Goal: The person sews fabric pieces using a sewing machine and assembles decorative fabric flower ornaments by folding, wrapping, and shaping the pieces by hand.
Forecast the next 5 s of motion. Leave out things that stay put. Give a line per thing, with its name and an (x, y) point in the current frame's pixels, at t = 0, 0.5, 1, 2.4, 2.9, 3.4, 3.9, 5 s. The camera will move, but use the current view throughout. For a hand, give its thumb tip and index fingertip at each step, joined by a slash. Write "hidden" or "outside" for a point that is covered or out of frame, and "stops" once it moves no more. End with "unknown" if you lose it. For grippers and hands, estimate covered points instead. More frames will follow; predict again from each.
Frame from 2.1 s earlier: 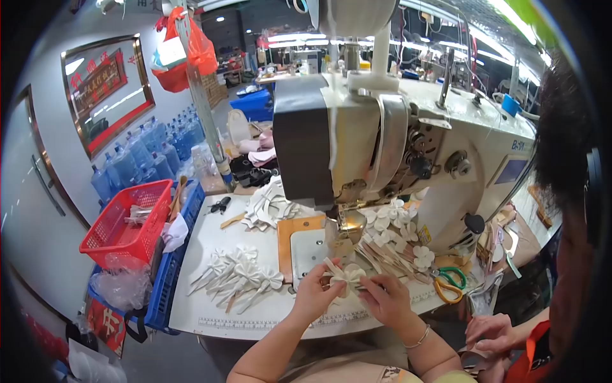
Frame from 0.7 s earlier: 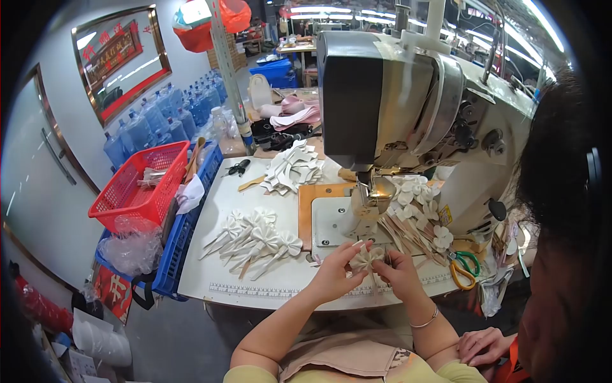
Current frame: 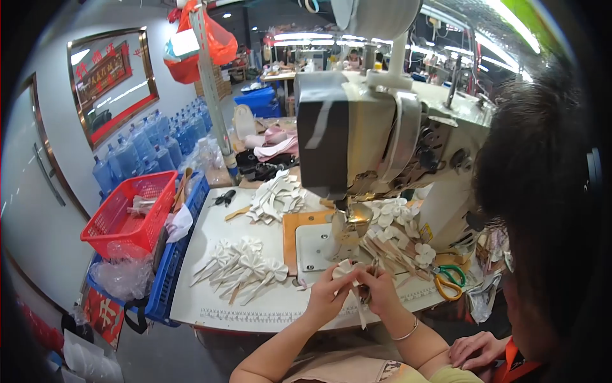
white fabric flower with stem: (348, 272) (344, 272) (332, 270) (361, 286) (360, 283) (357, 280) (361, 286) (363, 294)
small metal thread snips: (375, 269) (366, 294) (358, 272) hidden (382, 285) (385, 286) (388, 287) (391, 286)
left hand: (350, 288)/(356, 269) (349, 281)/(340, 263) (333, 281)/(326, 267) (357, 293)/(356, 292) (358, 292)/(357, 288) (355, 285)/(357, 281) (360, 295)/(362, 291) (362, 301)/(357, 301)
right hand: (359, 270)/(360, 272) (361, 272)/(360, 276) (338, 275)/(341, 268) (367, 281)/(364, 276) (367, 296)/(365, 275) (477, 250)/(472, 243) (369, 293)/(369, 284) (371, 296)/(370, 285)

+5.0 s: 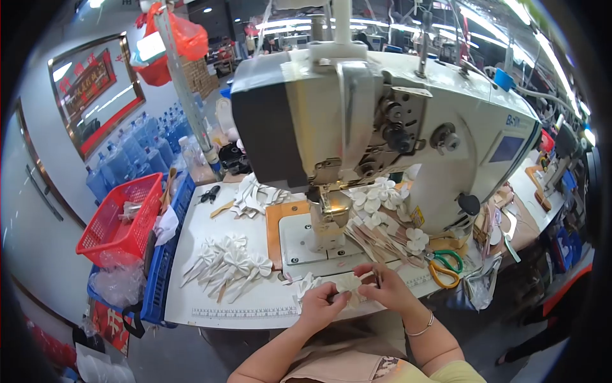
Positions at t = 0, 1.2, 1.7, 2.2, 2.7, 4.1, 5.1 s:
white fabric flower with stem: (348, 287) (358, 266) (328, 208) (327, 204) (322, 201) (327, 203) hidden
small metal thread snips: (377, 279) hidden hidden hidden hidden (355, 208) hidden
left hand: (347, 295)/(343, 295) (356, 268)/(356, 266) (323, 209)/(320, 206) (317, 209)/(316, 203) (311, 209)/(309, 202) (312, 203)/(316, 199) (256, 216)/(261, 219)
right hand: (355, 291)/(355, 279) (366, 272)/(362, 261) (339, 217)/(339, 205) (337, 215)/(340, 208) (338, 214)/(339, 201) (339, 210)/(336, 201) (372, 287)/(370, 276)

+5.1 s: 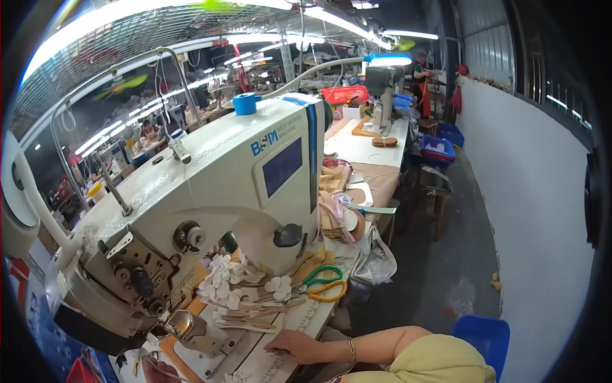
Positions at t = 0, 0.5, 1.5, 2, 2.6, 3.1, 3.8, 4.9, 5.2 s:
small metal thread snips: hidden hidden (272, 359) (272, 362) (272, 365) (268, 371) (261, 379) (269, 352) (269, 352)

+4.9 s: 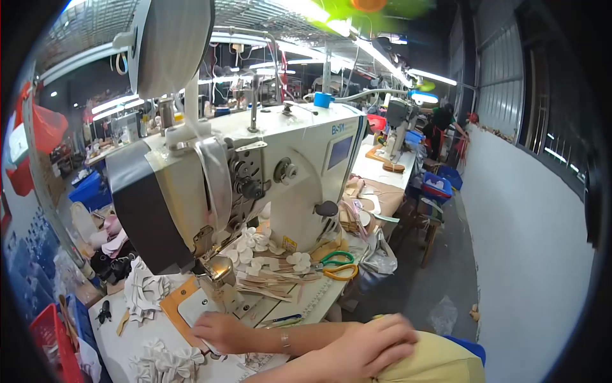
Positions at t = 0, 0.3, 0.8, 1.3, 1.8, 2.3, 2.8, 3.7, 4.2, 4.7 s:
white fabric flower with stem: (191, 359) (181, 364) (167, 370) (161, 369) (162, 368) (161, 358) stops
left hand: (426, 348)/(419, 342) (413, 376)/(422, 341) outside/(374, 368) outside/(366, 355) outside/(361, 358) (234, 381)/(244, 357) (145, 268)/(108, 245) (150, 223)/(151, 218) outside/(191, 366) outside/(151, 372)
right hand: (202, 340)/(193, 333) (179, 365)/(169, 361) (172, 376)/(164, 374) (175, 374)/(165, 371) (180, 375)/(170, 371) (221, 344)/(213, 338) (284, 323)/(272, 316) (275, 323)/(269, 315) (282, 325)/(276, 315) (283, 324)/(276, 314)

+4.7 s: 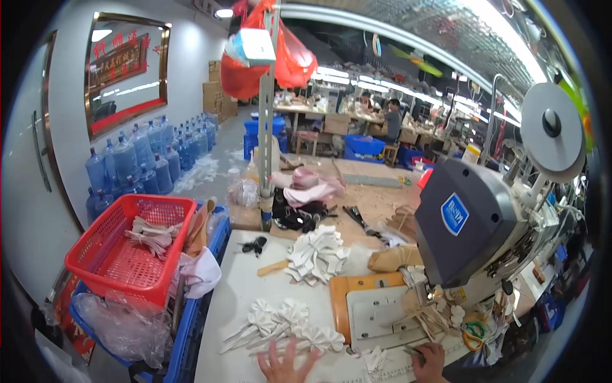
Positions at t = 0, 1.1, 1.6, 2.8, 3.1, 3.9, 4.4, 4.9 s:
bunch of white stemmed fabric flowers: (275, 327) (277, 310) stops
left hand: (304, 378)/(303, 342) outside/(385, 379) outside outside stops

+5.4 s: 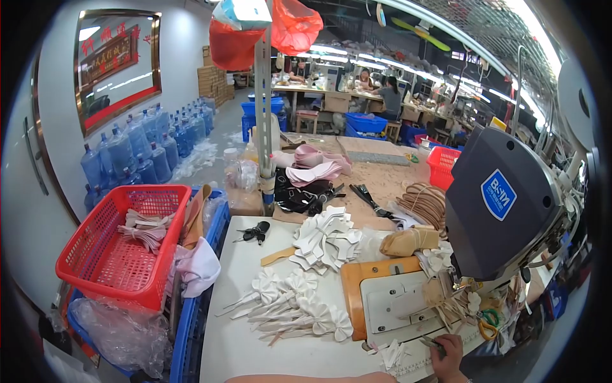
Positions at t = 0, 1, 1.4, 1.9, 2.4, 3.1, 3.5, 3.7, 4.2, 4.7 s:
narrow beige fabric strip: hidden hidden hidden hidden (476, 273) outside outside outside outside (422, 365)
left hand: outside (434, 378)/(430, 377) outside/(419, 366) outside outside outside/(411, 380) outside outside outside (401, 374)/(400, 362)
right hand: (435, 349)/(439, 339) (436, 347)/(439, 338) (446, 343)/(447, 335) (455, 291)/(460, 283) (476, 277)/(479, 270) (423, 382)/(424, 376) (426, 382)/(421, 377) outside/(414, 382) outside (429, 369)/(429, 366)

